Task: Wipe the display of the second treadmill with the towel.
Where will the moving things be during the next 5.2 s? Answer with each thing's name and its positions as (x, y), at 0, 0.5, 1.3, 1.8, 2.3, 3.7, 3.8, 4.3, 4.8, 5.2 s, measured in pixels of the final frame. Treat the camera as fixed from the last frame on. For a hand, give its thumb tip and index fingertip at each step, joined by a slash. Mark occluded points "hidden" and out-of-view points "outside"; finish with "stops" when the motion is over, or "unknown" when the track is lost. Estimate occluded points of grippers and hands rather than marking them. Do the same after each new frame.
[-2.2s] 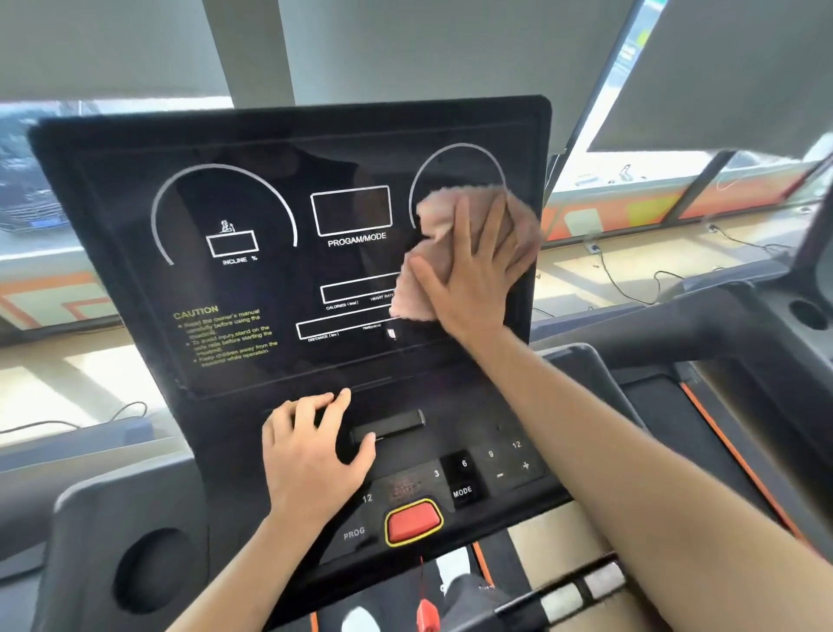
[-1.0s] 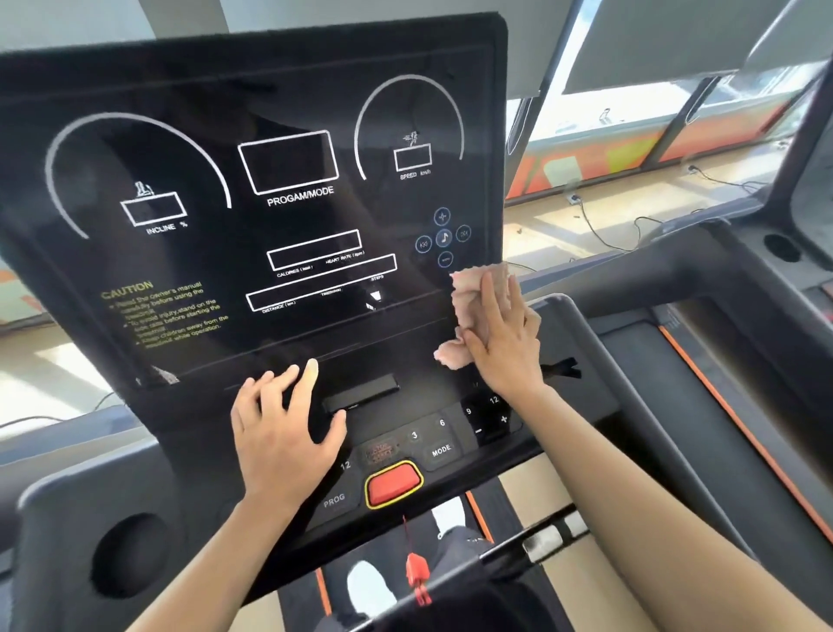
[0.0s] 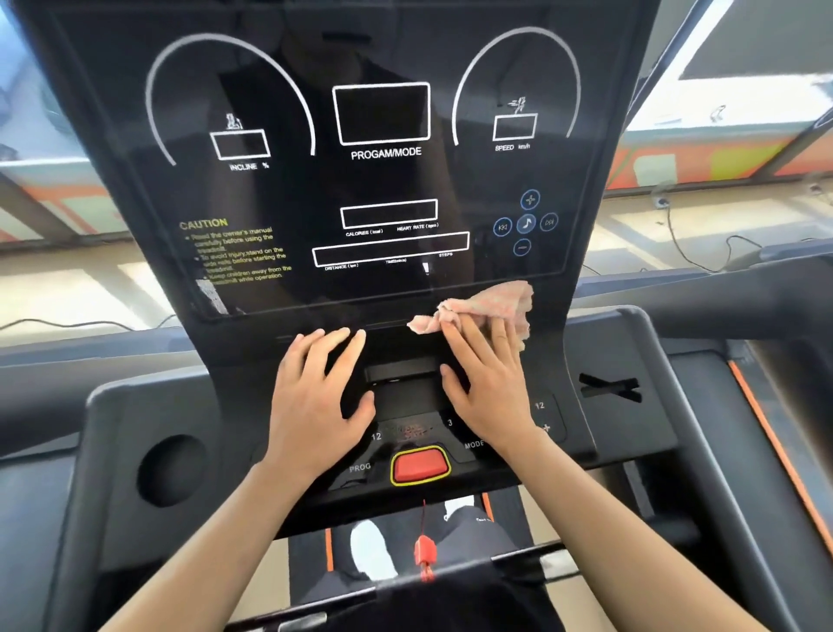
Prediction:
pink towel: (484, 313) (419, 321) (290, 352) (302, 376) (439, 359) (499, 414) (480, 417) (381, 425) (296, 468) (287, 450)
left hand: (361, 386)/(353, 332) (300, 401)/(256, 350) (236, 472)/(214, 420) (266, 490)/(229, 447) (308, 501)/(246, 464) (312, 497)/(249, 464) (311, 496)/(249, 465) (294, 512)/(235, 472) (265, 507)/(250, 466) (333, 470)/(323, 423)
right hand: (448, 361)/(451, 316) (368, 384)/(383, 327) (257, 422)/(246, 370) (313, 437)/(287, 406) (431, 406)/(420, 383) (466, 463)/(485, 400) (454, 460)/(462, 404) (339, 483)/(363, 412) (319, 485)/(302, 420) (430, 489)/(463, 435)

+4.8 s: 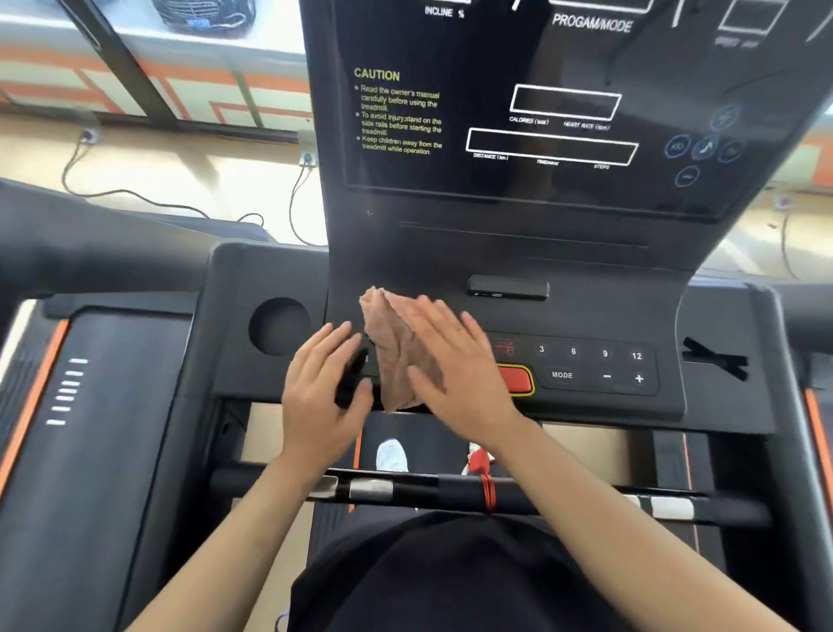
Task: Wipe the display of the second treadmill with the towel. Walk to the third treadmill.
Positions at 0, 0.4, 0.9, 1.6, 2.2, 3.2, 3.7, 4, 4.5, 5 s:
pink towel: (397, 347) (384, 333) (362, 354) (666, 375) (789, 631) outside outside outside outside outside
left hand: (364, 373)/(355, 335) (424, 361)/(419, 318) (400, 371)/(366, 328) (671, 417)/(688, 391) outside outside outside outside outside outside
right hand: (414, 368)/(411, 305) (511, 403)/(553, 363) (572, 423)/(640, 397) (670, 502)/(710, 459) outside/(736, 619) outside outside outside outside outside

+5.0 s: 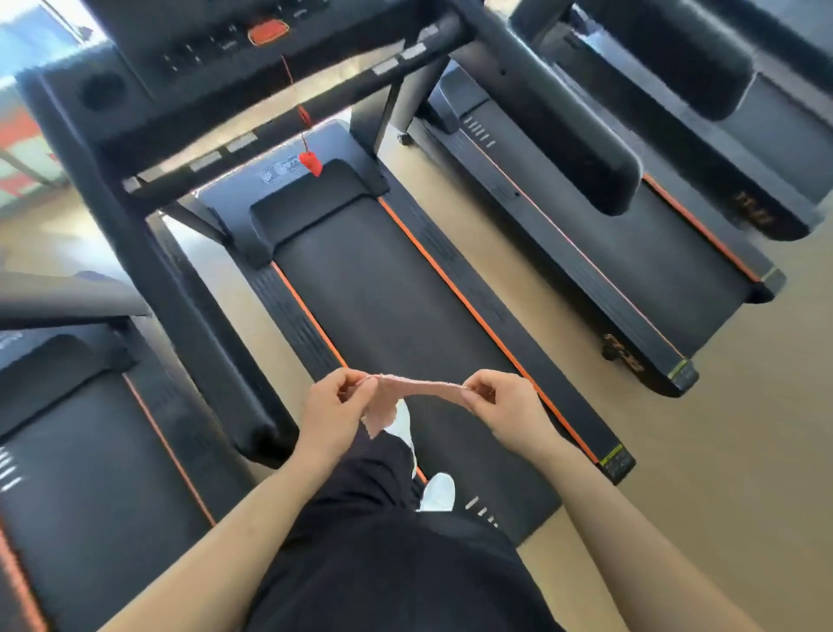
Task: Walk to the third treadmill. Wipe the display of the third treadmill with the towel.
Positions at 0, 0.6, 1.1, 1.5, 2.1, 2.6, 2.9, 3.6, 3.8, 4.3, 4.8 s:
pink towel: (406, 394) (291, 176) (178, 24) outside outside outside outside outside outside outside outside
left hand: (371, 383)/(375, 387) (240, 170)/(247, 168) (123, 44)/(131, 40) outside outside outside outside outside outside outside outside
right hand: (461, 394)/(462, 402) (318, 161)/(316, 165) outside outside outside outside outside outside outside outside outside

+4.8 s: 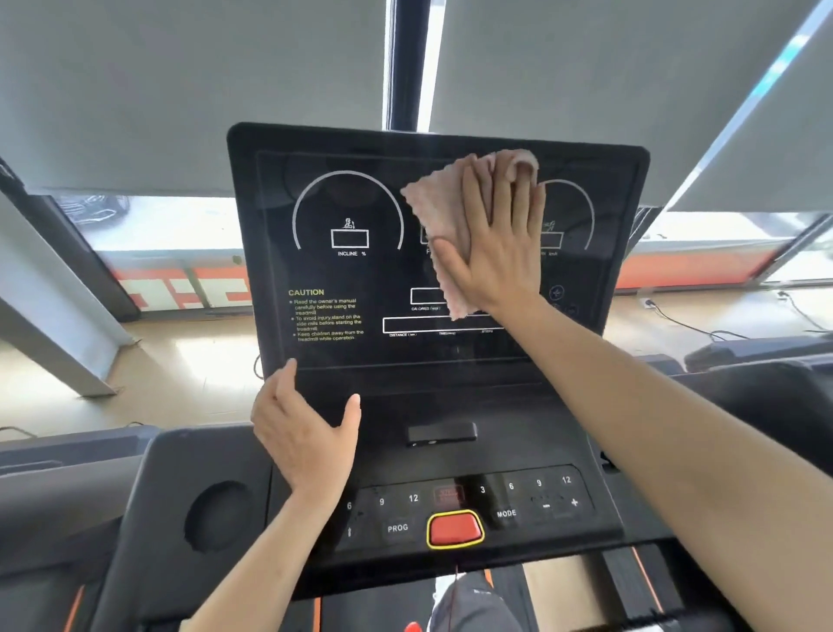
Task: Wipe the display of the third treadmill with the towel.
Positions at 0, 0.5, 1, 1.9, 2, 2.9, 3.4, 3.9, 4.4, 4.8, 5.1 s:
pink towel: (469, 224) (472, 325) (536, 186) (563, 285) (587, 239) (560, 385) (566, 406) (536, 373) (426, 382) (344, 402) (330, 428)
left hand: (353, 398)/(292, 366) (424, 429)/(421, 398) (418, 436)/(420, 394) (422, 431)/(417, 391) (422, 430)/(419, 392) (418, 431)/(415, 389) (417, 431)/(415, 387) (374, 446)/(366, 402) (323, 463)/(306, 418) (293, 505)/(276, 457) (280, 494)/(276, 464)
right hand: (437, 235)/(476, 171) (445, 337)/(480, 279) (507, 177)/(561, 126) (548, 264)/(610, 247) (580, 215)/(642, 199) (556, 378)/(600, 348) (543, 427)/(565, 384) (510, 423)/(504, 381) (411, 436)/(390, 394) (335, 451)/(307, 425) (344, 468)/(322, 473)

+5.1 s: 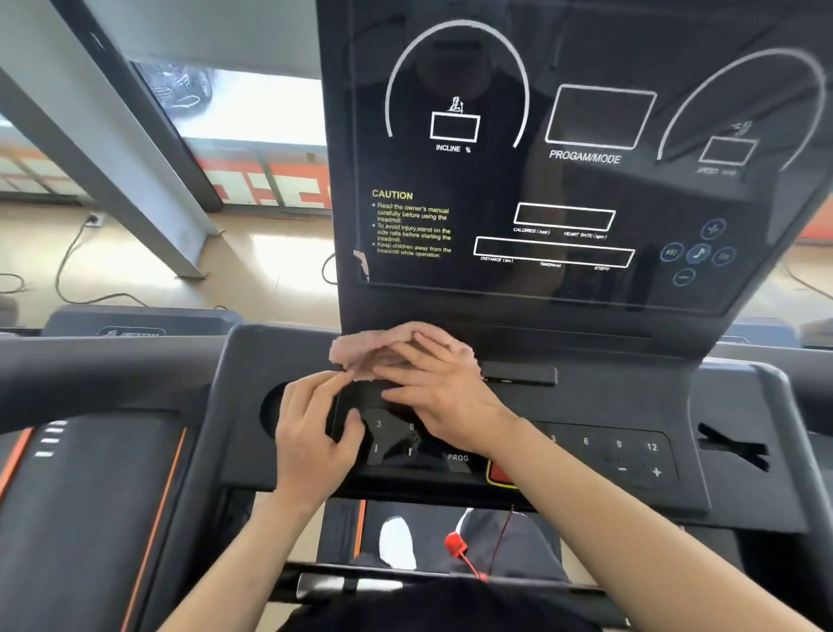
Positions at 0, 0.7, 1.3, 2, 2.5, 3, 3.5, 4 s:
pink towel: (401, 349) (404, 360) (472, 347) (558, 348) (644, 366) (641, 399) (661, 412) (710, 465)
left hand: (348, 406)/(346, 376) (361, 375)/(381, 340) (452, 385)/(466, 348) (534, 400)/(552, 350) (618, 406)/(635, 369) (592, 401)/(604, 362) (539, 398)/(545, 368) (546, 409)/(549, 376)
right hand: (411, 392)/(389, 392) (565, 423)/(558, 391) (569, 436)/(569, 399) (609, 451)/(613, 413) (642, 460)/(663, 432) (630, 433)/(665, 399) (661, 416)/(680, 380) (716, 465)/(724, 441)

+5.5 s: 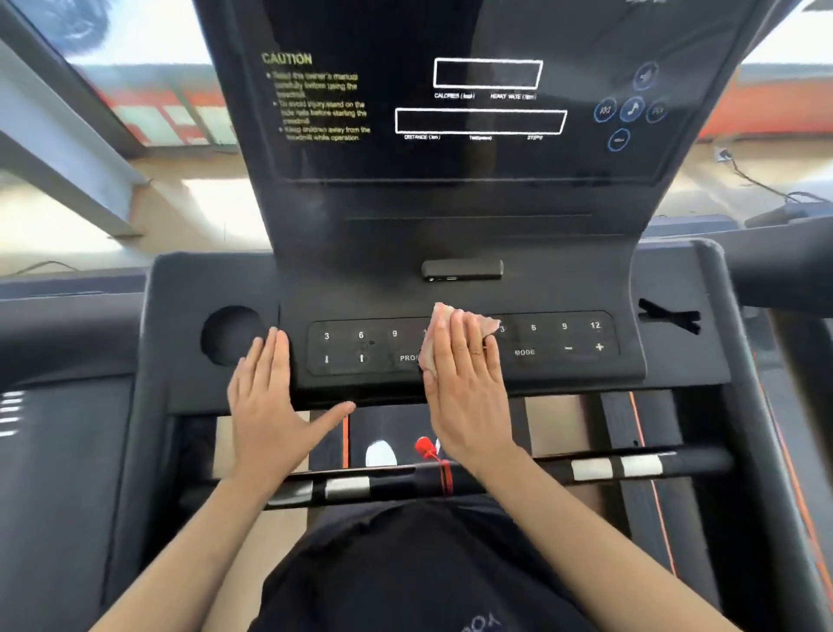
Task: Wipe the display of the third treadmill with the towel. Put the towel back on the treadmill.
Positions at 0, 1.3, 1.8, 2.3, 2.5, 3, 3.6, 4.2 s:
pink towel: (456, 336) (315, 382) (319, 346) (438, 341) (496, 336) (630, 336) (536, 479) outside
left hand: (349, 401)/(277, 337) (301, 386)/(292, 366) (351, 384)/(330, 337) (461, 378)/(450, 337) (518, 376)/(510, 332) (636, 368)/(640, 350) (536, 481)/(522, 475) outside
right hand: (438, 366)/(451, 317) (373, 413)/(373, 391) (549, 406)/(572, 368) (601, 413)/(611, 368) (605, 418)/(616, 369) (661, 406)/(648, 385) (550, 528)/(546, 469) outside

